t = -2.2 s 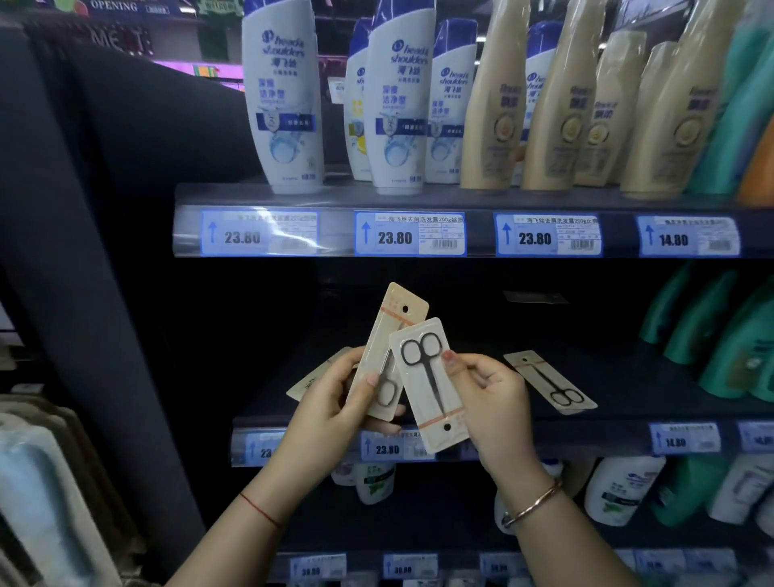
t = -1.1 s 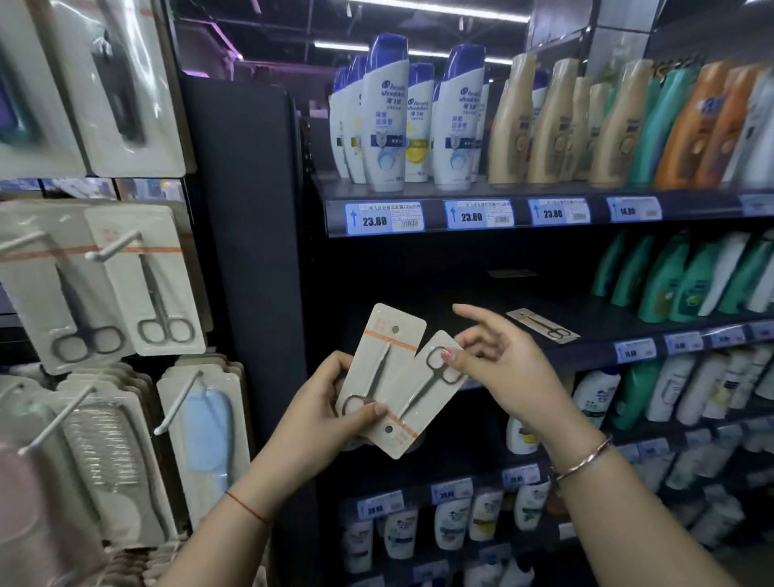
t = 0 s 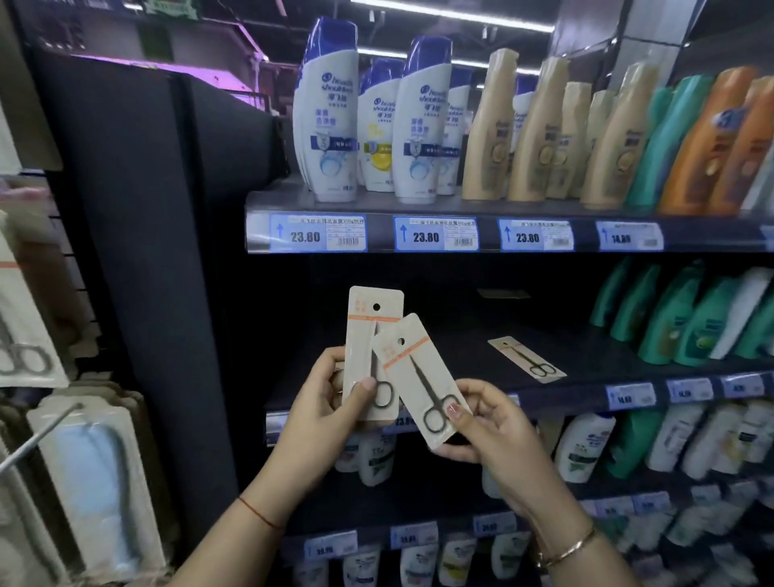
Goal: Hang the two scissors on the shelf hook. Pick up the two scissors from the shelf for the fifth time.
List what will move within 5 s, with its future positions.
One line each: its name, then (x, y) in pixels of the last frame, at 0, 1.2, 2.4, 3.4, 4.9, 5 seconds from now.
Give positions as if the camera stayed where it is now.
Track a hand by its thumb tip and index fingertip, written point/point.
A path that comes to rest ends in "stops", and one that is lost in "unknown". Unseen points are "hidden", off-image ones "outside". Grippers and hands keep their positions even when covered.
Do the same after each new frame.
small scissors on a beige card: (370, 351) outside outside outside outside outside
small scissors on a beige card: (422, 380) outside outside outside stops
left hand: (373, 378)/(374, 359) outside outside outside (275, 516)/(271, 498) (328, 477)/(325, 460)
right hand: (447, 406)/(443, 396) outside outside (9, 370)/(36, 349) (389, 476)/(386, 460) (424, 445)/(420, 435)

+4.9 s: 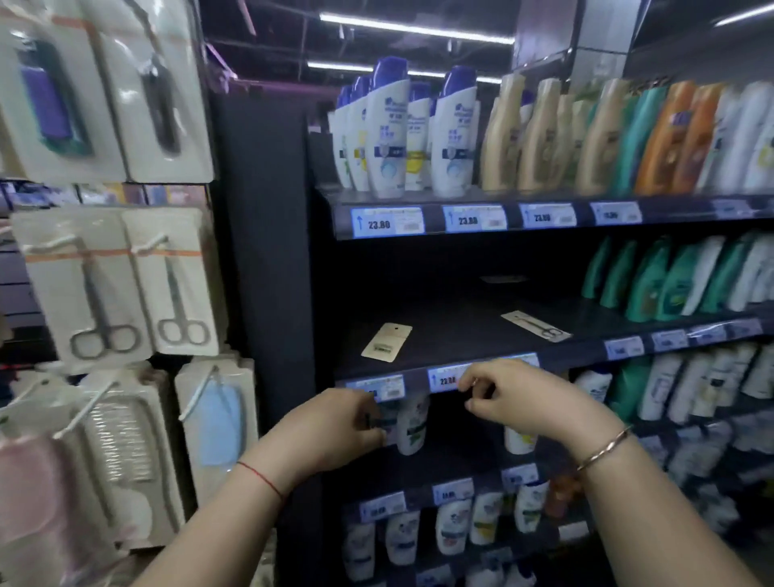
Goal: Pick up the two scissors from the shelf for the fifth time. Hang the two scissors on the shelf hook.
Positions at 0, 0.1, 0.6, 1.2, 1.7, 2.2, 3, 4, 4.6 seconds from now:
small scissors on a beige card: (387, 341) (387, 341) (404, 329) (423, 333) (467, 310) (474, 308) (476, 297) (335, 354) (86, 334)
small scissors on a beige card: (536, 326) (536, 326) (528, 313) (520, 320) (529, 332) (528, 327) (509, 309) (410, 354) (220, 334)
left hand: (388, 434)/(377, 426) (417, 407)/(408, 399) (426, 340)/(415, 333) (434, 338)/(418, 323) (475, 323)/(464, 315) (484, 311)/(472, 307) (478, 307)/(480, 296) (335, 386)/(323, 362) (73, 371)/(34, 324)
right hand: (465, 400)/(458, 392) (485, 379)/(478, 374) (519, 331)/(515, 327) (527, 324)/(524, 319) (534, 328)/(539, 319) (535, 332)/(535, 315) (523, 313)/(522, 299) (401, 388)/(405, 363) (179, 380)/(197, 347)

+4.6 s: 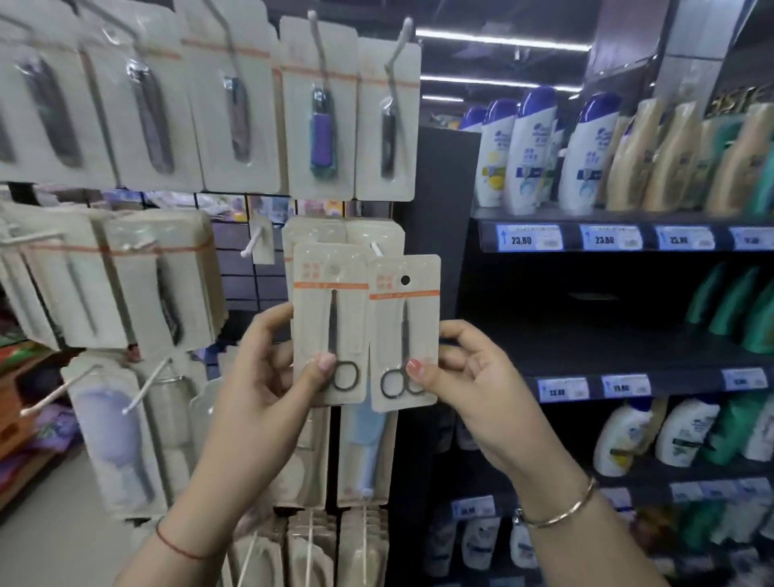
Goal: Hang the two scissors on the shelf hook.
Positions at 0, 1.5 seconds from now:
small scissors on a beige card: (331, 323) (311, 290)
small scissors on a beige card: (404, 332) (375, 292)
left hand: (338, 352)/(316, 313) (310, 317)/(294, 282)
right hand: (412, 368)/(412, 341) (376, 319)/(383, 305)

